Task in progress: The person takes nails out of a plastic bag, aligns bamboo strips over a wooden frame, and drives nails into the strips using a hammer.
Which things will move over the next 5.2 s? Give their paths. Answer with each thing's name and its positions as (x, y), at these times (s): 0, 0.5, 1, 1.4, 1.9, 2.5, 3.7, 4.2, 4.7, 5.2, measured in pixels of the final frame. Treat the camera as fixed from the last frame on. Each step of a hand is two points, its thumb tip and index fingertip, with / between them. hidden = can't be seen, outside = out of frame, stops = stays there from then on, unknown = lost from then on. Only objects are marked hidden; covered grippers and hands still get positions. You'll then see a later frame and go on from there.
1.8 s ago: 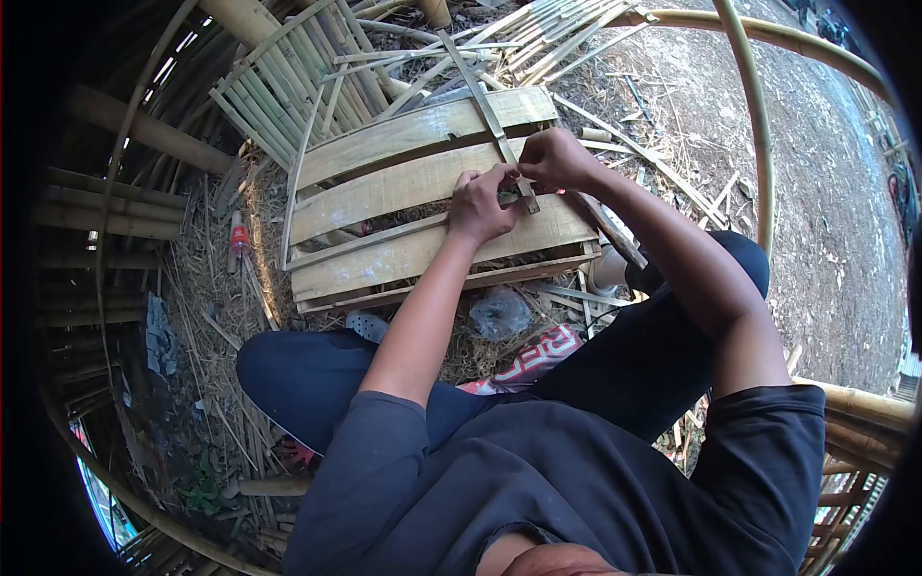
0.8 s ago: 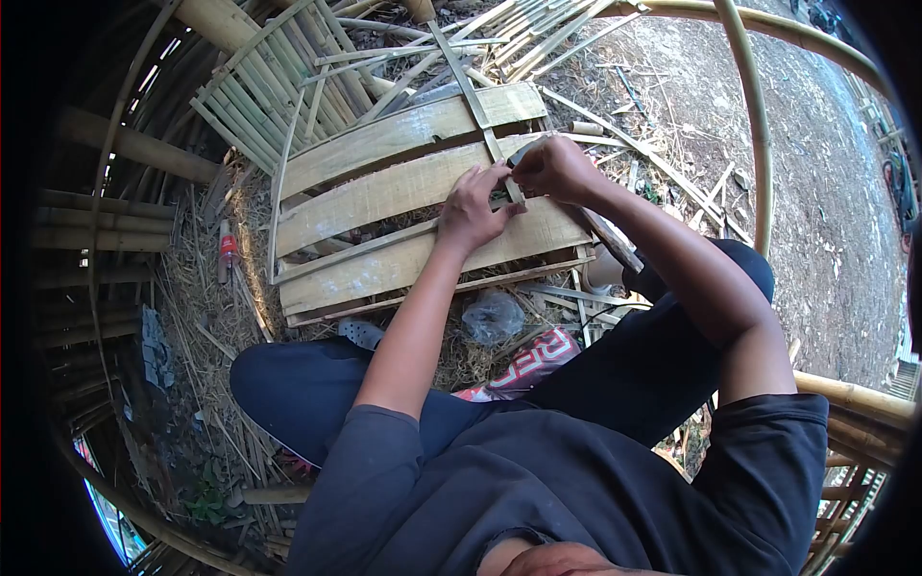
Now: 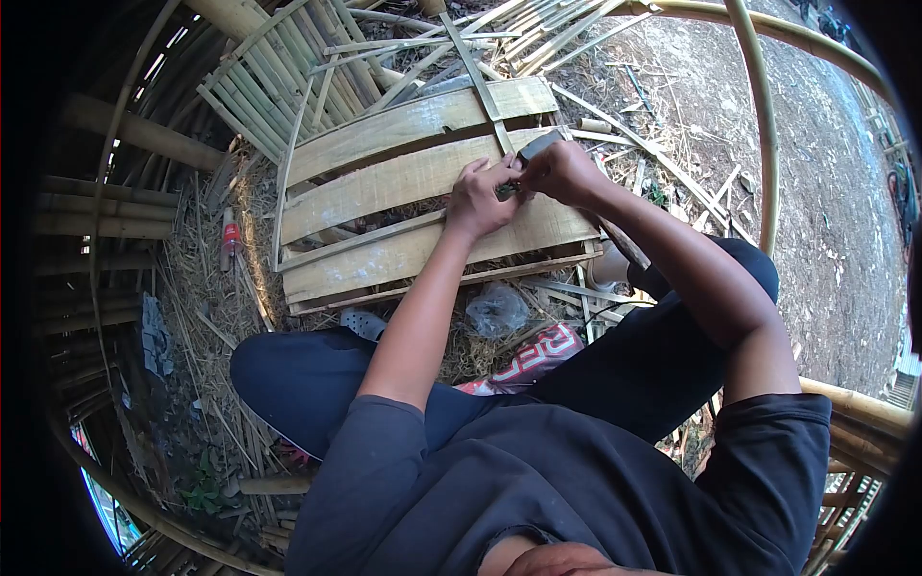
hammer with wooden handle: (582, 197) (582, 197) (574, 184) (579, 149) (552, 176) (557, 186) (553, 175) (557, 181) (556, 161) (552, 188)
right hand: (525, 186)/(526, 182) (523, 176)/(526, 171) (584, 217)/(606, 211) (592, 182)/(623, 209) (569, 205)/(604, 237) (575, 211)/(609, 252) (573, 205)/(601, 249) (574, 206)/(603, 251) (575, 194)/(608, 235) (571, 213)/(607, 249)

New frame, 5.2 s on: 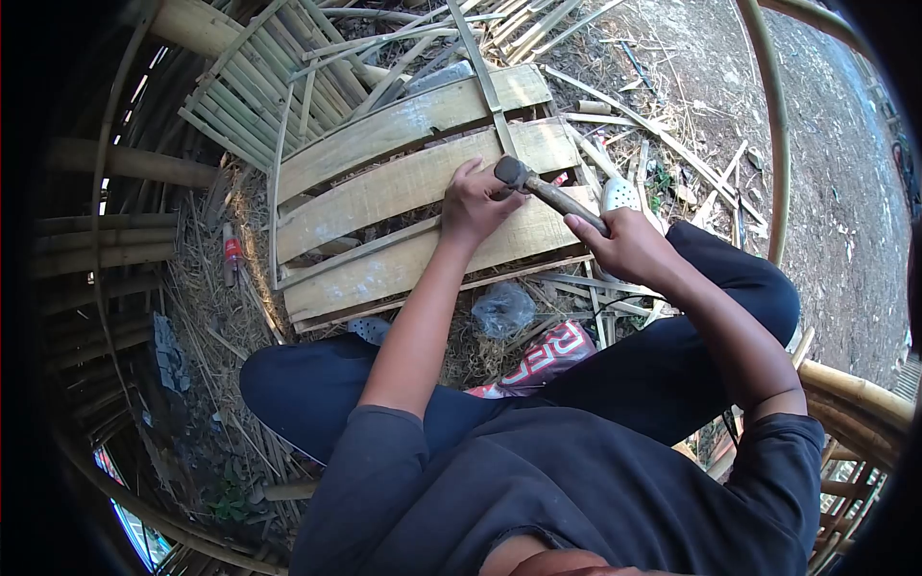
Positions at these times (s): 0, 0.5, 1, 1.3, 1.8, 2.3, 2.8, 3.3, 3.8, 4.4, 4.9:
hammer with wooden handle: (547, 194) (546, 170) (547, 196) (545, 183) (539, 195) (549, 186) (558, 187) (551, 189) (558, 187) (584, 160) (585, 165)
long flat bamboo strip: (488, 92) (488, 91) (494, 97) (496, 96) (497, 88) (497, 85) (499, 81) (500, 82) (503, 82) (509, 87) (512, 87)
right hand: (570, 221)/(610, 255) (567, 209)/(605, 248) (565, 218)/(602, 257) (564, 217)/(601, 255) (567, 224)/(607, 257) (569, 222)/(605, 259) (581, 213)/(616, 255) (576, 220)/(610, 259) (584, 212)/(620, 252) (598, 186)/(628, 233) (602, 194)/(628, 241)

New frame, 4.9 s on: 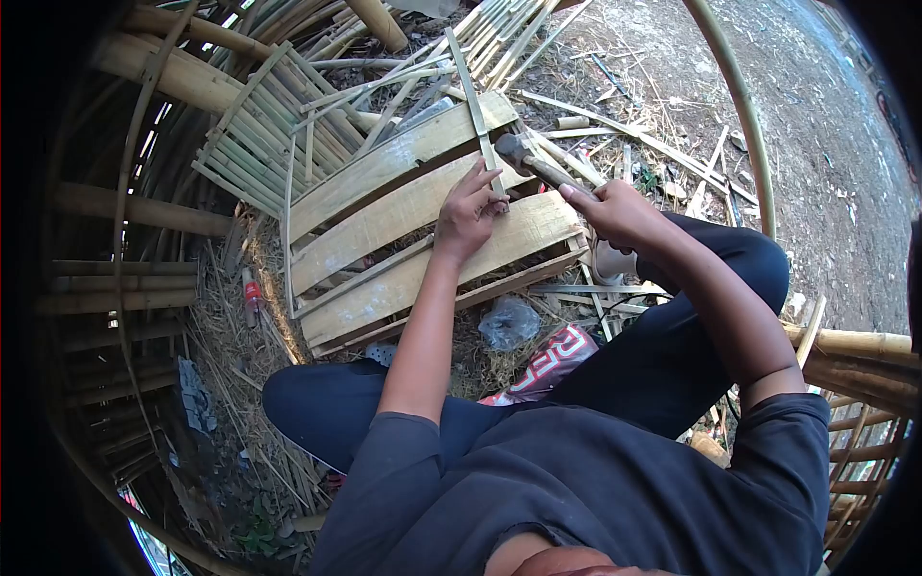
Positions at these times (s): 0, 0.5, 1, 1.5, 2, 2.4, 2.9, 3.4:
hammer with wooden handle: (543, 168) (552, 170) (546, 178) (528, 183) (521, 196) (525, 200) (518, 199) (525, 202)
right hand: (561, 191)/(597, 231) (568, 192)/(602, 230) (563, 198)/(601, 234) (548, 207)/(588, 241) (539, 219)/(579, 248) stops

